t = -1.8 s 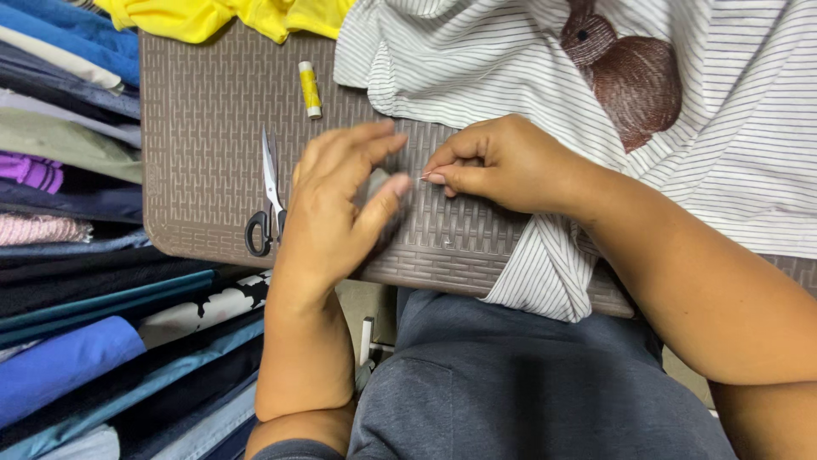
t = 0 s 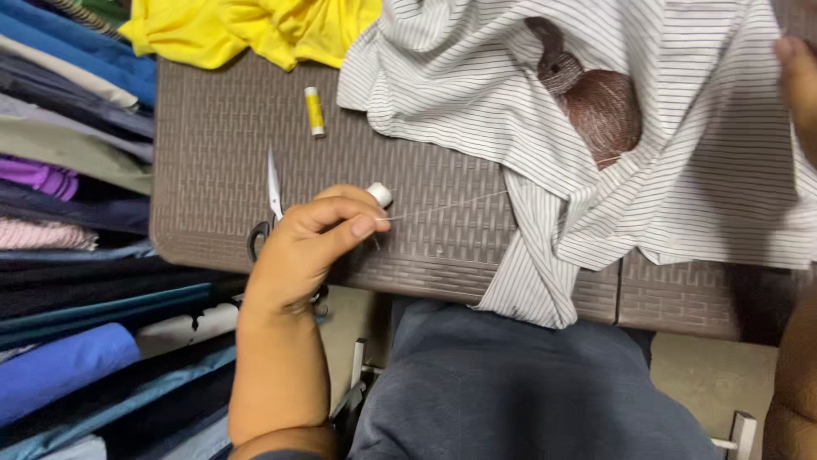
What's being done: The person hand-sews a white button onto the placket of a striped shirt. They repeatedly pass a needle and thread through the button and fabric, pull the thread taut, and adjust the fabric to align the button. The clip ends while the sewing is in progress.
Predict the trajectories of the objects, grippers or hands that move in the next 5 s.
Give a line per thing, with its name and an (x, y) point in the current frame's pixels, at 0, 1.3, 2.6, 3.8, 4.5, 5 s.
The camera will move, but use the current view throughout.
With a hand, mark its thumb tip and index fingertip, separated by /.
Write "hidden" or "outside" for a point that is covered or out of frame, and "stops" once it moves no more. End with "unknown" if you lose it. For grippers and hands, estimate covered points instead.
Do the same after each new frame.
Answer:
sewing needle with white thread: (389, 218) (429, 222) (429, 210) (432, 221) (439, 215) (611, 173)
left hand: (366, 229)/(375, 232) (418, 241)/(424, 229) (429, 211)/(420, 208) (441, 228)/(416, 235) (392, 217)/(387, 208) (189, 170)/(187, 156)
right hand: (669, 81)/(665, 33) (444, 221)/(437, 213) (438, 214)/(444, 207) (438, 218)/(442, 215) (451, 216)/(450, 207) (654, 183)/(634, 172)

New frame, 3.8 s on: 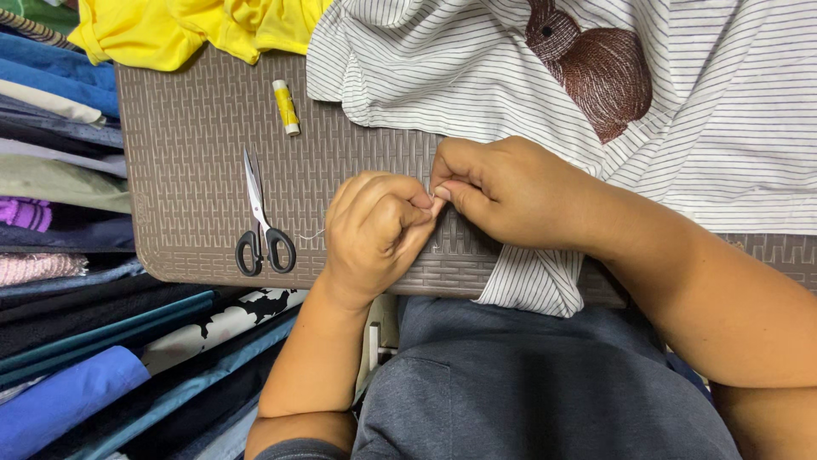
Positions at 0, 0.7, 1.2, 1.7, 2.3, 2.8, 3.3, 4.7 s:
striped shirt with embroidered rabbit: (572, 92) (572, 92) (572, 92) (572, 92) (572, 92) (583, 93) (585, 91) (568, 117)
sewing needle with white thread: (433, 197) (440, 189) (634, 120) (640, 186) (564, 242) (554, 153) (500, 185) (542, 241)
small white button: hidden hidden (717, 196) hidden hidden hidden (631, 160) (588, 224)
left hand: (443, 204)/(416, 215) (389, 197)/(382, 188) (165, 167)/(161, 151) (176, 175)/(158, 144) (555, 252)/(564, 233) (544, 161)/(543, 154) (490, 191)/(491, 183) (522, 251)/(528, 236)
right hand: (440, 193)/(444, 188) (454, 190)/(452, 180) (688, 128)/(662, 117) (670, 170)/(636, 129) (572, 263)/(541, 140) (611, 246)/(610, 215) (667, 209)/(703, 149) (586, 242)/(591, 215)

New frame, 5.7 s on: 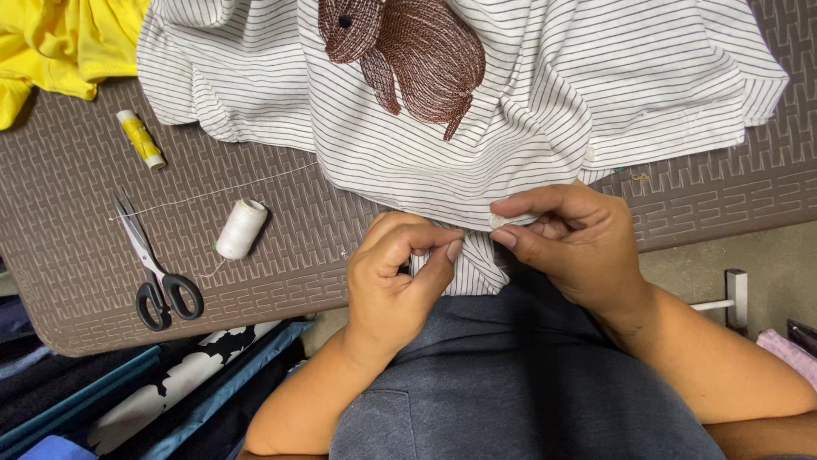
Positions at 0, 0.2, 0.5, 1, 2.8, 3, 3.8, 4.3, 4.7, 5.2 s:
striped shirt with embroidered rabbit: (453, 92) (453, 92) (452, 93) (454, 96) (447, 98) (452, 96) (440, 111) (445, 110) (452, 107) (441, 107)
sewing needle with white thread: (466, 235) (468, 234) (471, 237) (468, 239) hidden hidden (448, 230) outside (29, 318) (240, 174)
white thread spool: (241, 229) (241, 229) (241, 229) (241, 229) (241, 229) (241, 229) (241, 229) (236, 267) (288, 216) (291, 210)
small white button: (497, 220) (495, 221) (488, 229) (479, 226) (475, 218) (476, 217) (473, 221) (484, 211) (489, 211) (484, 216)
left hand: (457, 247)/(454, 236) (457, 246)/(454, 235) (461, 247)/(456, 236) (465, 244)/(444, 229) outside/(8, 331) outside/(2, 296) (420, 241)/(428, 226) outside (5, 277)/outside (323, 232)/(260, 184)
right hand: (500, 238)/(499, 207) (503, 238)/(501, 209) (497, 247)/(494, 217) (490, 242)/(484, 214) (480, 231)/(477, 206) (482, 231)/(479, 206) (478, 236)/(477, 206) (489, 224)/(491, 195) (495, 224)/(497, 196) (489, 229)/(491, 199)

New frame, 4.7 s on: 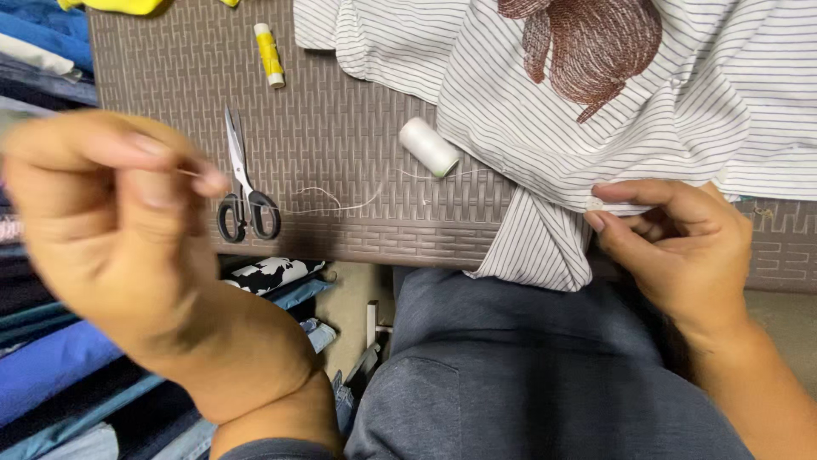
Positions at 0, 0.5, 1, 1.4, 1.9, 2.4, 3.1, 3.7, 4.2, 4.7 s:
sewing needle with white thread: (189, 174) (371, 103) (176, 76) (477, 179) (596, 203) (598, 205) (589, 213) (624, 206) hidden hidden
white thread spool: (429, 147) (410, 150) (217, 91) stops
small white button: (594, 203) (586, 207) (585, 208) (591, 207) (592, 203) (587, 204) (602, 205) (653, 177) (616, 221) (609, 230)
left hand: (180, 129)/(172, 108) (427, 182)/(386, 118) (243, 94)/(166, 66) (437, 198)/(458, 185) (563, 219)/(588, 194) (572, 223)/(594, 196) (595, 223)/(581, 179) (510, 330)/(529, 285) (587, 206)/(613, 183) (544, 202)/(565, 173)
right hand: (595, 217)/(607, 189) (587, 221)/(600, 191) (586, 221)/(598, 192) (593, 220)/(602, 192) (596, 219)/(603, 184) (585, 221)/(600, 187) (609, 222)/(625, 182) (655, 192)/(686, 151) (629, 233)/(648, 179) (630, 241)/(638, 188)

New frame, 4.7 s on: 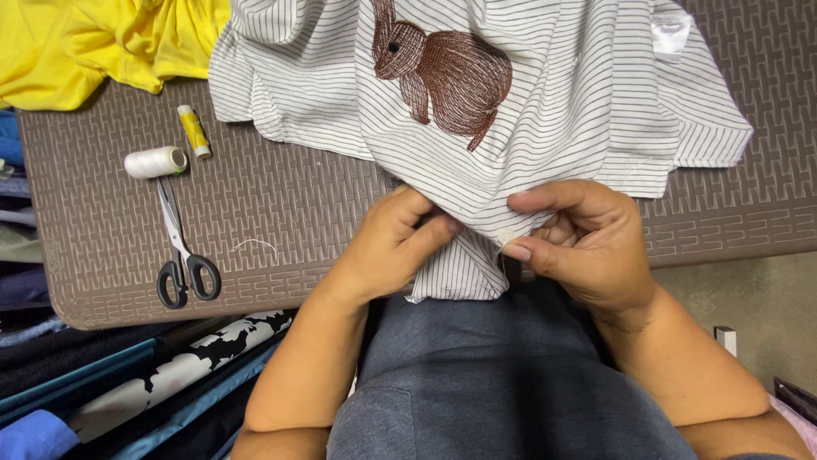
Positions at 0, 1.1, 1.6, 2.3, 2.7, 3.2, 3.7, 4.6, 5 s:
sewing needle with white thread: hidden (286, 241) (440, 210) (300, 200) (276, 201) (325, 230) (466, 227) stops
small white button: (507, 239) (495, 206) (498, 204) (498, 202) (508, 208) (499, 203) (495, 212) (484, 219) (484, 221)
left hand: (455, 224)/(467, 198) (279, 208)/(269, 210) (435, 234)/(434, 208) (295, 202)/(289, 205) (268, 204)/(262, 207) (283, 257)/(314, 235) (456, 233)/(457, 222) (469, 231)/(460, 218) (468, 229)/(462, 218)
right hand: (523, 246)/(520, 202) (510, 224)/(506, 177) (506, 217)/(503, 173) (507, 215)/(505, 170) (517, 221)/(514, 171) (510, 217)/(519, 175) (502, 226)/(502, 198) (491, 232)/(490, 204) (491, 233)/(490, 207)

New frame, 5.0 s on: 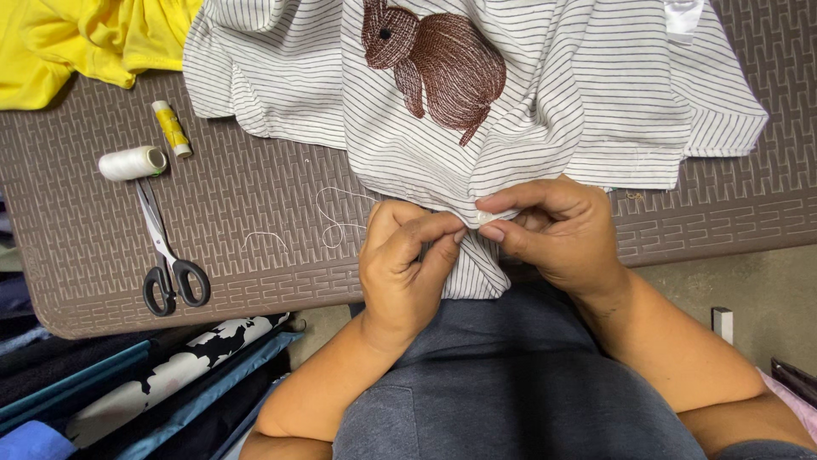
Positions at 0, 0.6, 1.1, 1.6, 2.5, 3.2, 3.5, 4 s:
left hand: (465, 229)/(458, 218) (464, 234)/(460, 220) (467, 235)/(461, 222) (465, 235)/(461, 222) (467, 237)/(461, 223) (466, 245)/(467, 231) (460, 237)/(442, 236) (459, 234)/(455, 215)

